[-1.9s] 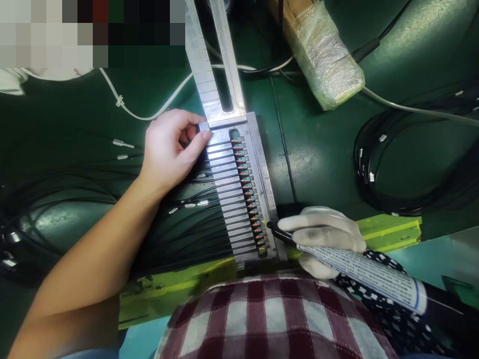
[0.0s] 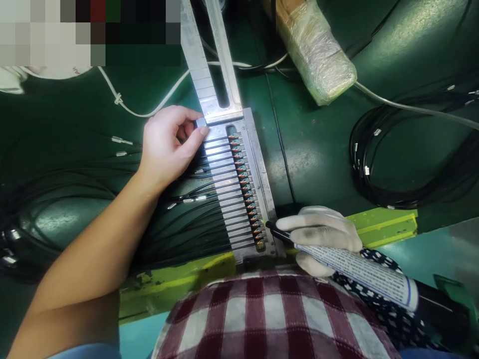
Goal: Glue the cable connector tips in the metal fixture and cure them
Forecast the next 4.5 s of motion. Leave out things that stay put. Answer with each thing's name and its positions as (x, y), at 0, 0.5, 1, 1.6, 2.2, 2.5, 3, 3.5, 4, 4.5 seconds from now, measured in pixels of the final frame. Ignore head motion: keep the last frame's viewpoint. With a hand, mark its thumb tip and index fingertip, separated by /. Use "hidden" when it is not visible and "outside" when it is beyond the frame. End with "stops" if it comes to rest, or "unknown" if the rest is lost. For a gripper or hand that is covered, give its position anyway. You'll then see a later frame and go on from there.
glue syringe with green cap: (362, 272) (361, 269) (362, 284) (362, 282) (364, 285) (364, 285) (362, 280) (366, 295) stops
right hand: (295, 244)/(293, 243) (295, 243)/(294, 243) (295, 253)/(294, 252) (295, 252)/(293, 251) (298, 254)/(295, 254) (297, 256)/(296, 253) (296, 248)/(295, 249) (299, 263)/(296, 260) stops

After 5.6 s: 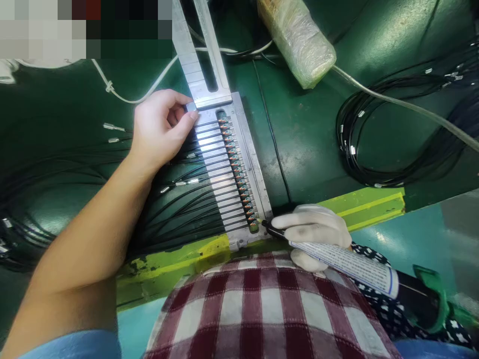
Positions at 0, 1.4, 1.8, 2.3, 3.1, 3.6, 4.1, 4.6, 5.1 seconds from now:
left hand: (196, 116)/(194, 107) (197, 117)/(195, 108) (197, 117)/(195, 108) (197, 117)/(193, 107) (196, 118)/(194, 107) (196, 117)/(194, 106) (203, 115)/(193, 104) stops
right hand: (285, 246)/(284, 237) (289, 242)/(288, 237) (289, 237)/(286, 235) (291, 248)/(291, 245) stops

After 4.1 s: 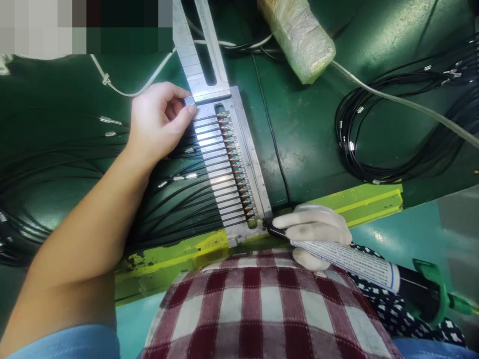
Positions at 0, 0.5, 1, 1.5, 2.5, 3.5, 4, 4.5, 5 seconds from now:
glue syringe with green cap: (352, 261) (351, 258) (352, 261) (372, 256) outside hidden outside hidden hidden
plastic-wrapped cardboard tube: (293, 28) (293, 28) (293, 28) (293, 28) (237, 144) (253, 202) (258, 166) (360, 8) outside
left hand: (202, 109)/(191, 99) (205, 110)/(188, 96) (204, 109)/(188, 98) (196, 109)/(191, 101) (95, 180)/(69, 89) (185, 266)/(185, 200) (229, 220)/(218, 176) (178, 228)/(182, 214) (190, 210)/(194, 204)
right hand: (290, 240)/(287, 237) (287, 241)/(285, 236) (290, 244)/(287, 238) (303, 244)/(297, 237) outside unknown

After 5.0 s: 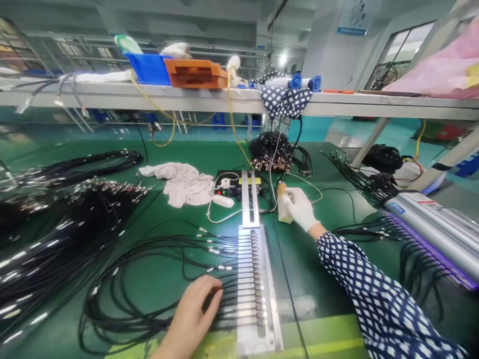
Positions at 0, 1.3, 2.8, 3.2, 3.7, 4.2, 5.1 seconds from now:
slotted metal fixture: (256, 282) (252, 277) hidden hidden hidden (398, 236) (354, 200)
bundle of black cables: (142, 289) (142, 289) hidden (207, 291) (239, 286) (310, 235) (300, 191)
left hand: (221, 292)/(222, 290) (224, 309)/(229, 306) outside/(199, 324) (132, 297)/(151, 291) (177, 278)/(187, 280) (304, 213)/(298, 211) (264, 249)/(265, 242)
right hand: (282, 197)/(281, 191) (255, 346)/(262, 356) unknown

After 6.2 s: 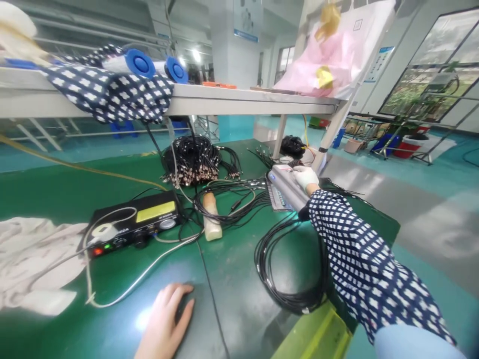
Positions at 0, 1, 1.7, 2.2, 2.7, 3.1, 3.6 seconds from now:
silver UV curing lamp: (292, 187) (283, 185) (281, 184) (280, 182) (278, 182) stops
right hand: (289, 169)/(292, 169) (292, 167)/(294, 165) (281, 167)/(280, 163) stops

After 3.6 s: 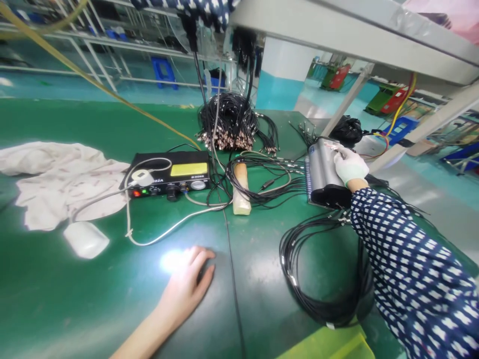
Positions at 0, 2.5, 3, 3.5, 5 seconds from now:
slotted metal fixture: hidden (357, 273) (295, 285) (208, 302) (203, 324)
bundle of black cables: (323, 269) outside outside outside outside
left hand: (210, 267)/(213, 260) outside outside outside outside
right hand: (336, 155)/(335, 149) (382, 322)/(391, 281) unknown

